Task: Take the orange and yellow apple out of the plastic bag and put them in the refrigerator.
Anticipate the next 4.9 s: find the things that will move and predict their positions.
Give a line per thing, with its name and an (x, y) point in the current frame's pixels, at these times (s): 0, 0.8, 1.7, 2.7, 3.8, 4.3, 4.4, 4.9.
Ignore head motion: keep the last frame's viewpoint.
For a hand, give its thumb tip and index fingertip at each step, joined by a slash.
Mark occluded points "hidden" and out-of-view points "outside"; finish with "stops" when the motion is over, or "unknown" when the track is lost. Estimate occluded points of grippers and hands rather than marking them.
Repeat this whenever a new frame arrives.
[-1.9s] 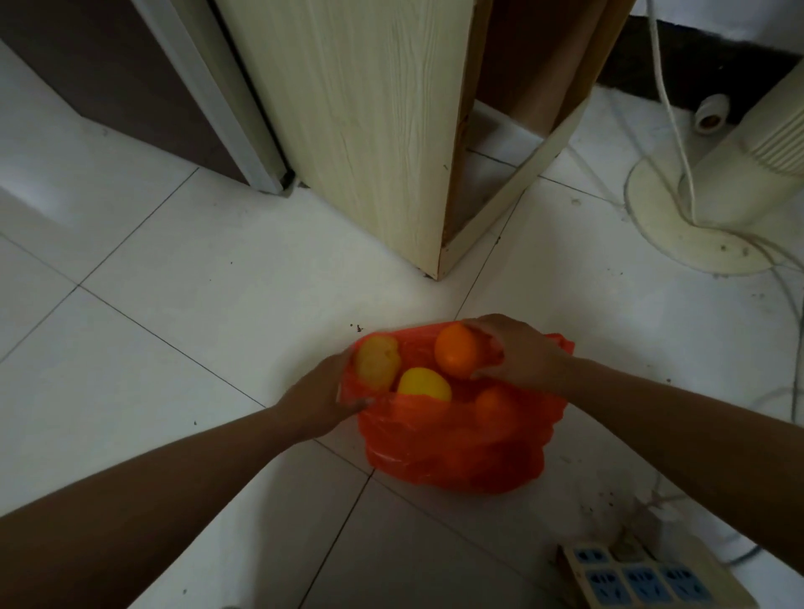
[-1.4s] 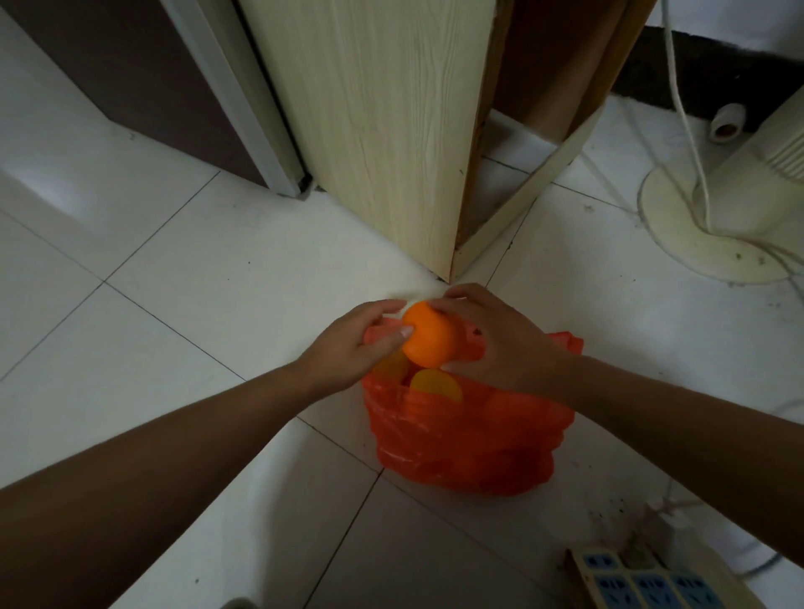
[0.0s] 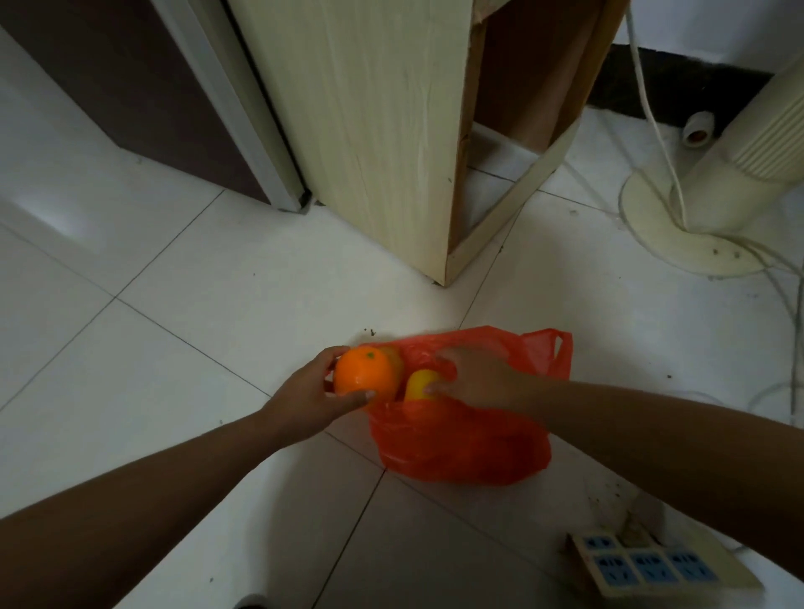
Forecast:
orange: (366, 374) (406, 289) hidden hidden hidden hidden hidden hidden
yellow apple: (425, 387) (498, 298) hidden hidden hidden hidden hidden hidden
left hand: (378, 394)/(357, 347) (417, 305)/(398, 254) unknown
right hand: (422, 389)/(429, 357) (499, 305)/(512, 265) unknown

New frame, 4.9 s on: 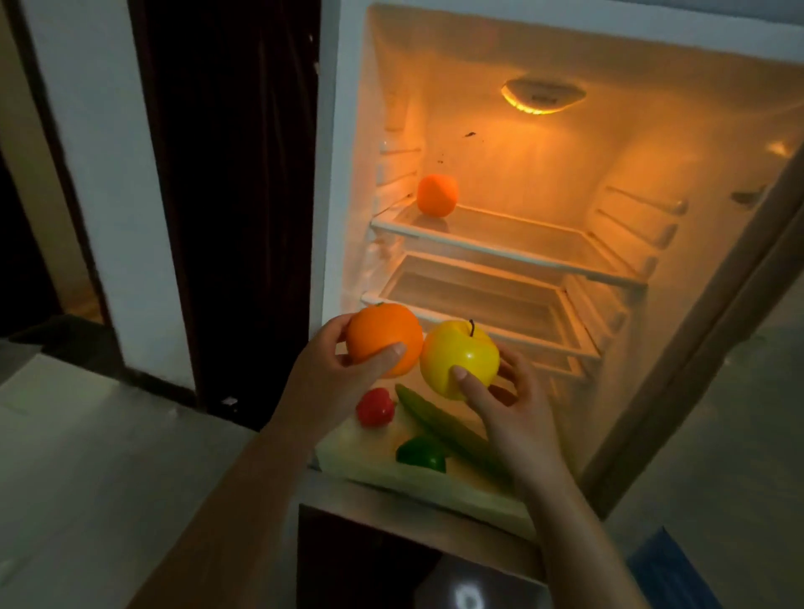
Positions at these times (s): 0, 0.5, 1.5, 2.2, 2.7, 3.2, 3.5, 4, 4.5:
orange: (384, 339) (425, 190) (429, 203) stops
yellow apple: (459, 359) (499, 235) (498, 252) (432, 423) (397, 425) (395, 413) (417, 366) (481, 232) (487, 208)
left hand: (405, 347)/(366, 306) (437, 189)/(407, 163) (433, 242)/(421, 209) (398, 403)/(385, 396) (401, 410)/(394, 385) (396, 393)/(391, 379) (402, 341)/(402, 323) (443, 196)/(428, 168) (445, 208)/(422, 173)
right hand: (457, 370)/(484, 339) (492, 219)/(519, 209) (488, 238)/(518, 224) (424, 423)/(446, 398) (399, 427)/(414, 385) (394, 414)/(406, 376) (414, 362)/(427, 325) (472, 223)/(499, 195) (480, 190)/(503, 181)

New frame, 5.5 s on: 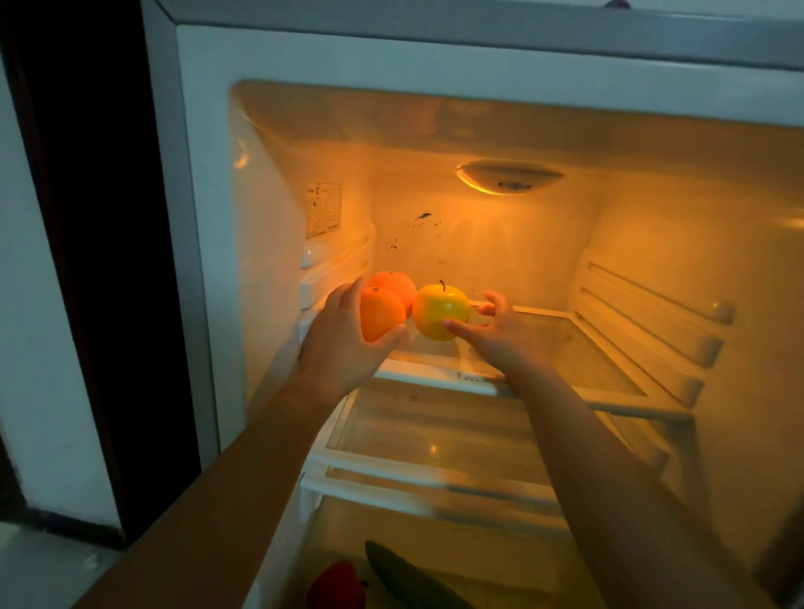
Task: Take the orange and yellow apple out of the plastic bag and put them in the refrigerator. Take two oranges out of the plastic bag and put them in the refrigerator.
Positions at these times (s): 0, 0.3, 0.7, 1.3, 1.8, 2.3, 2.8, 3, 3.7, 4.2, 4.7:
left hand: (407, 326)/(364, 273) (403, 341)/(364, 286) (385, 527)/(387, 471) outside unknown
right hand: (441, 321)/(485, 290) (457, 350)/(499, 301) (452, 599)/(479, 534) outside unknown

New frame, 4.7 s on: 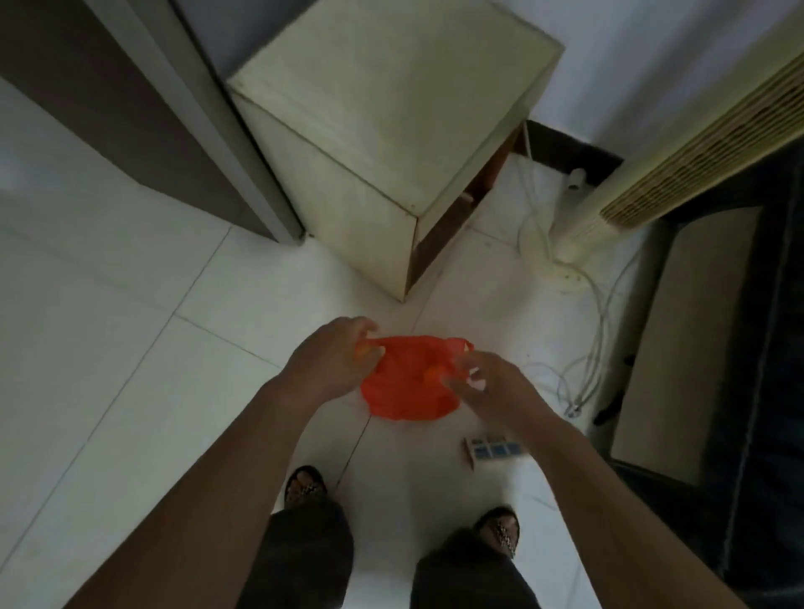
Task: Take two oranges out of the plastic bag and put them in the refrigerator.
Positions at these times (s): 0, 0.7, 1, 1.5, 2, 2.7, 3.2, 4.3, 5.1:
red plastic bag: (412, 378) (412, 378) (418, 393) (422, 392) (424, 385) (413, 378) (417, 385) (426, 389) (426, 405)
orange: (436, 378) (436, 378) (436, 378) (436, 378) (444, 378) (427, 365) stops
left hand: (386, 344)/(380, 324) (386, 377)/(377, 344) (386, 403)/(391, 358) (394, 390)/(399, 352) (410, 402)/(417, 385) (395, 398)/(389, 353) (410, 375)/(409, 354) (416, 374)/(421, 343) (422, 378)/(426, 339)
right hand: (440, 374)/(447, 360) (432, 377)/(431, 349) (440, 394)/(440, 359) (447, 393)/(445, 367) (445, 394)/(448, 361) (433, 369)/(439, 335) (438, 395)/(439, 364) (430, 370)/(431, 342) (427, 371)/(434, 336)

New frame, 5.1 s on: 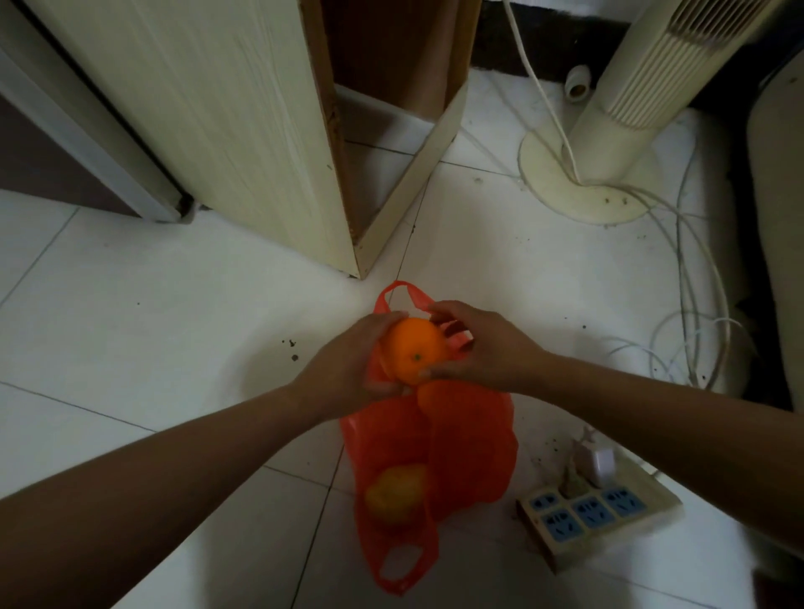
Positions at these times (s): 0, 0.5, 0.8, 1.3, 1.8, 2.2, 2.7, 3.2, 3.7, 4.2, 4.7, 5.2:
red plastic bag: (430, 446) (440, 427) (439, 437) (435, 437) (435, 437) (435, 437) (435, 437) (435, 437) (435, 437) (435, 437) (435, 437) hidden
orange: (415, 350) (372, 398) (376, 397) (369, 395) (363, 401) (356, 398) (352, 358) (225, 262) hidden hidden hidden hidden
orange: (442, 401) (442, 401) (460, 388) (439, 397) (417, 403) (412, 402) (430, 351) hidden hidden hidden hidden hidden
left hand: (412, 389)/(405, 309) (373, 432)/(368, 359) (381, 435)/(370, 360) (371, 427)/(362, 355) (365, 432)/(356, 361) (361, 428)/(350, 358) (363, 390)/(346, 332) (331, 373)/(230, 273) unknown
right hand: (418, 371)/(420, 302) (484, 412)/(477, 364) (437, 393)/(438, 352) (453, 405)/(443, 363) (424, 423)/(402, 364) (425, 425)/(404, 365) (433, 389)/(418, 315) (563, 436)/(578, 189) unknown

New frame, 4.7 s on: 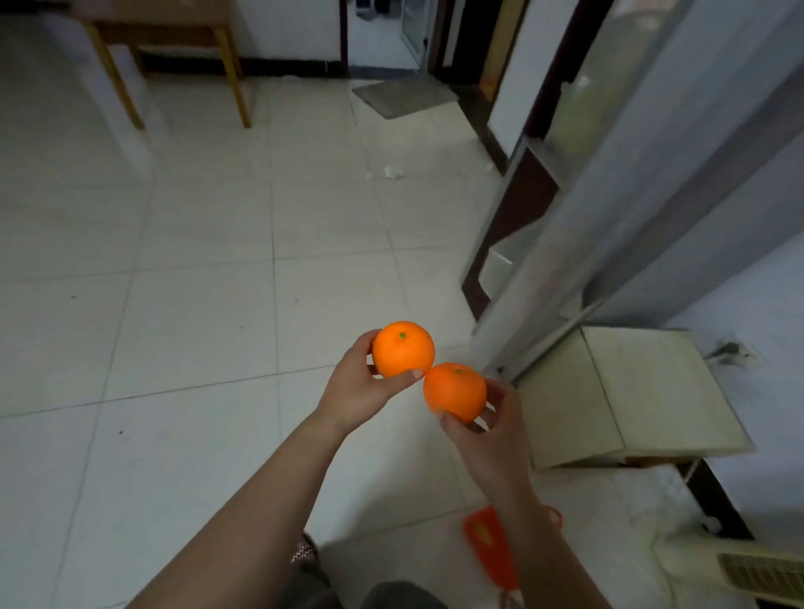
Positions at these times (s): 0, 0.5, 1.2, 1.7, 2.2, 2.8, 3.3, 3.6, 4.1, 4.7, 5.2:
orange: (403, 350) (316, 185) (410, 20) outside outside outside outside outside outside outside outside
orange: (455, 392) (368, 210) (448, 51) (541, 7) outside outside outside outside outside outside outside
left hand: (422, 368)/(389, 326) (325, 191)/(304, 163) (415, 21)/outside outside outside outside outside outside outside outside outside
right hand: (435, 414)/(475, 378) (349, 220)/(386, 198) (432, 60)/(463, 41) (524, 8)/outside outside outside outside outside outside outside outside

